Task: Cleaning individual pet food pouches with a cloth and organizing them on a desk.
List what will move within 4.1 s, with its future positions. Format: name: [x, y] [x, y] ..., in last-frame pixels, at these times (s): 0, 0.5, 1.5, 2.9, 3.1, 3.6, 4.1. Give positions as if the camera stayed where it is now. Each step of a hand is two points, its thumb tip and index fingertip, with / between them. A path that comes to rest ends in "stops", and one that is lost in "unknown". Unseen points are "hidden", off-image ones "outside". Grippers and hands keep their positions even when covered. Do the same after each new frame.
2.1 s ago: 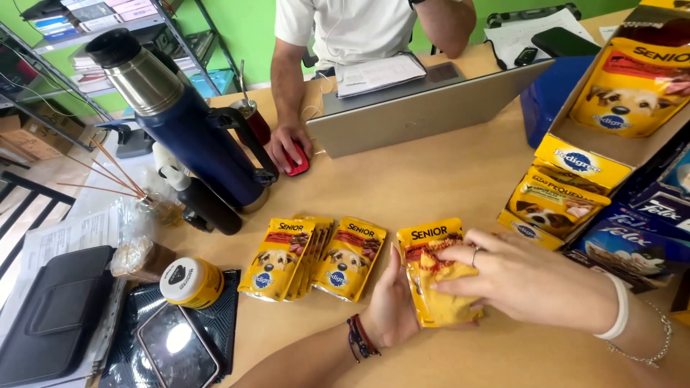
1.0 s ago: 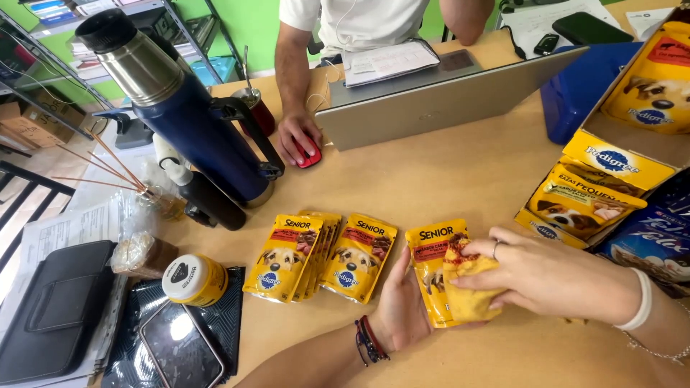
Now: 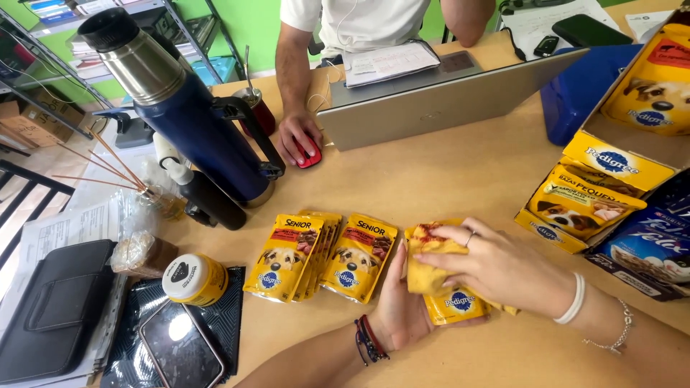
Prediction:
yellow cloth with red stitching: [434, 262] [480, 290] [447, 267] [442, 277] [453, 266] [480, 304] [488, 333]
yellow Pedigree Senior pouch: [451, 289] [439, 269] [452, 285] [450, 276] [450, 284] [438, 268] [440, 264]
left hand: [405, 241]/[460, 242] [404, 244]/[462, 244] [409, 246]/[459, 244] [411, 246]/[460, 246] [409, 246]/[462, 246] [415, 252]/[458, 248] [431, 260]/[448, 247]
right hand: [457, 272]/[419, 257] [495, 301]/[455, 285] [466, 274]/[432, 262] [468, 277]/[424, 269] [468, 268]/[432, 257] [496, 318]/[455, 297] [510, 344]/[465, 333]

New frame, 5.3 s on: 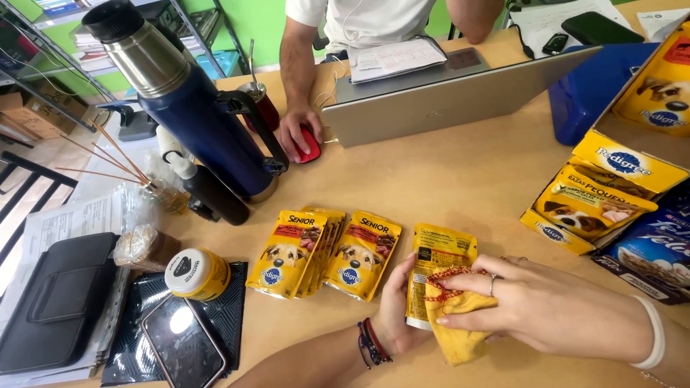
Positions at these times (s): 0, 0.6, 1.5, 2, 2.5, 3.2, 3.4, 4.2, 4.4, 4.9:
yellow cloth with red stitching: [461, 318] [442, 302] [469, 289] [454, 310] [434, 303] [458, 267] [464, 274] [439, 304] [434, 296] [457, 268]
yellow Pedigree Senior pouch: [437, 269] [438, 268] [433, 278] [430, 272] [436, 266] [433, 286] [431, 283] [436, 269] [436, 267] [433, 288]
left hand: [421, 254]/[463, 252] [415, 249]/[458, 252] [413, 250]/[457, 248] [410, 249]/[451, 248] [408, 246]/[454, 248] [414, 249]/[450, 243] [413, 251]/[448, 245] [415, 250]/[458, 253] [409, 246]/[453, 251] [408, 247]/[455, 243]
right hand: [487, 316]/[445, 322] [468, 297]/[425, 305] [483, 300]/[447, 288] [470, 312]/[435, 318] [453, 306]/[416, 304] [468, 273]/[434, 258] [481, 284]/[440, 270] [462, 305]/[421, 302] [453, 301]/[416, 292] [471, 272]/[434, 255]

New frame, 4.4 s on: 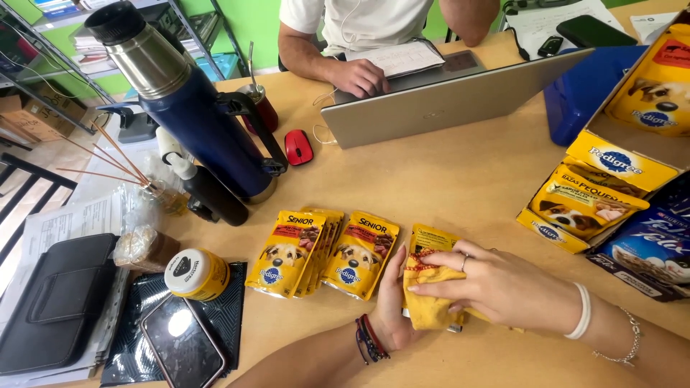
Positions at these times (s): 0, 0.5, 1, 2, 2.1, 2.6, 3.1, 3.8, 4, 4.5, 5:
yellow cloth with red stitching: [433, 294] [456, 267] [470, 303] [464, 275] [468, 269] [477, 261] [474, 270] [470, 274] [469, 275] [468, 276] [464, 289]
yellow Pedigree Senior pouch: [434, 265] [432, 286] [432, 277] [452, 306] [449, 304] [417, 227] [378, 241] [374, 244] [372, 243] [372, 244] [354, 250]
left hand: [408, 245]/[452, 250] [407, 245]/[454, 241] [406, 248]/[458, 251] [432, 262]/[479, 260] [438, 262]/[481, 262] [425, 263]/[422, 203] [392, 266]/[382, 225] [403, 274]/[377, 230] [402, 271]/[373, 230] [401, 268]/[370, 229] [458, 255]/[430, 210]
right hand: [452, 299]/[415, 290] [470, 270]/[433, 254] [491, 320]/[445, 297] [481, 280]/[437, 257] [487, 274]/[441, 249] [497, 267]/[455, 241] [491, 277]/[451, 257] [488, 280]/[447, 262] [486, 283]/[447, 263] [485, 283]/[446, 265] [475, 296]/[441, 276]

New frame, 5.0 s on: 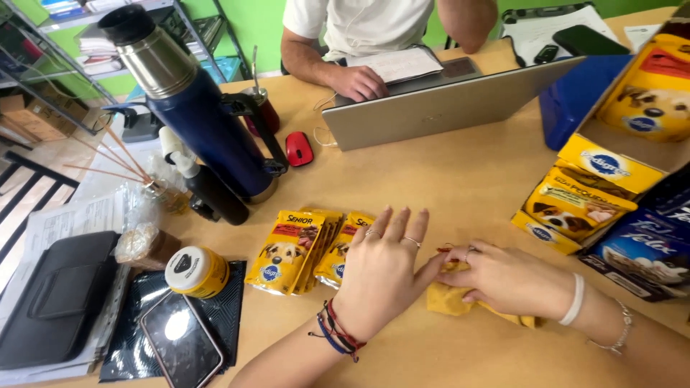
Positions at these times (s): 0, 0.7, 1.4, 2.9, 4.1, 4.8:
yellow cloth with red stitching: [457, 291] [460, 300] [456, 291] [470, 280] [443, 254] [469, 281]
yellow Pedigree Senior pouch: [649, 95] outside outside [445, 246] [450, 264] [440, 252]
left hand: [450, 255]/[423, 211] [670, 58]/outside [657, 76]/[665, 63] [414, 230]/[462, 230] stops
right hand: [468, 298]/[435, 278] [463, 296]/[445, 281] [464, 296]/[434, 277] [511, 286]/[451, 282] [455, 255]/[423, 242] [473, 293]/[441, 273]

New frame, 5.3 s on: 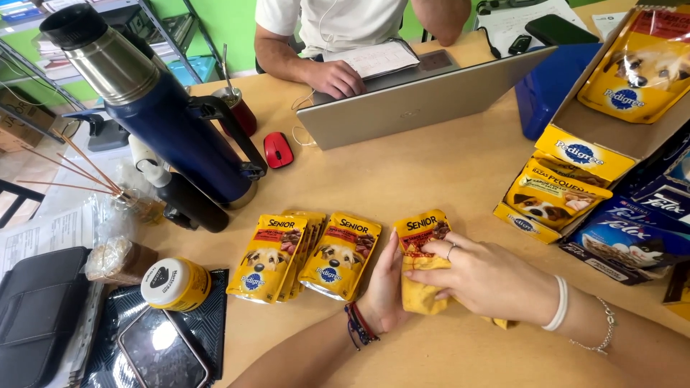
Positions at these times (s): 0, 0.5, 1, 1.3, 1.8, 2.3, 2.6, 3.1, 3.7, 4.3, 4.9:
yellow cloth with red stitching: [429, 282] [437, 251] [450, 273] [440, 286] [432, 267] [455, 259] [466, 292] [477, 322] [459, 327] [436, 306] [429, 273]
yellow Pedigree Senior pouch: [425, 246] [440, 272] [427, 254] [427, 250] [430, 254] [427, 256] [423, 249] [430, 253] [404, 269] [419, 257] [424, 259]
left hand: [399, 230]/[443, 231] [398, 230]/[447, 230] [397, 231]/[442, 227] [396, 232]/[442, 230] [398, 232]/[440, 228] [403, 233]/[443, 226] [402, 235]/[437, 230] [412, 238]/[442, 233] [392, 234]/[420, 224] [406, 243]/[441, 233] [390, 228]/[445, 231]
right hand: [448, 281]/[410, 273] [444, 253]/[416, 238] [457, 285]/[429, 266] [456, 290]/[422, 279] [449, 265]/[411, 257] [460, 266]/[431, 250] [470, 297]/[436, 283] [494, 332]/[450, 322] [477, 325]/[434, 342] [470, 297]/[420, 306] [440, 272]/[407, 270]

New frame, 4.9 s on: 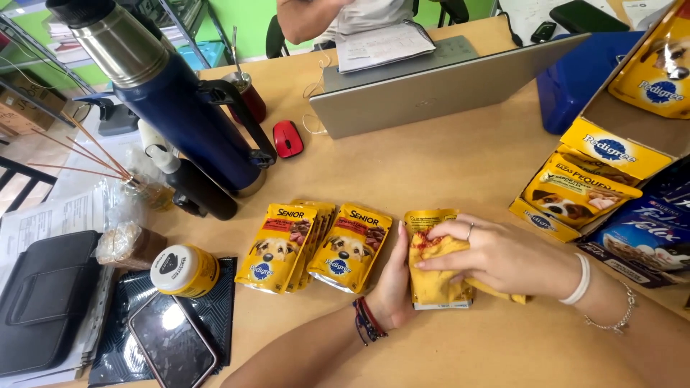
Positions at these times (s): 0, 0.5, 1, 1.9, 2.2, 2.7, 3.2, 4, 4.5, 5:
yellow cloth with red stitching: [442, 272] [458, 266] [464, 290] [441, 257] [456, 252] [466, 292] [437, 289] [462, 258] [453, 296] [437, 280]
yellow Pedigree Senior pouch: [438, 257] [437, 264] [436, 259] [443, 270] [442, 270] [436, 259] [438, 252] [440, 272] [436, 257] [438, 256]
right hand: [454, 270]/[420, 268] [467, 274]/[434, 263] [474, 300]/[437, 290] [460, 257]/[422, 249] [467, 255]/[436, 245] [474, 299]/[439, 286] [462, 290]/[419, 281] [471, 262]/[443, 250] [473, 300]/[432, 288] [457, 280]/[418, 270]

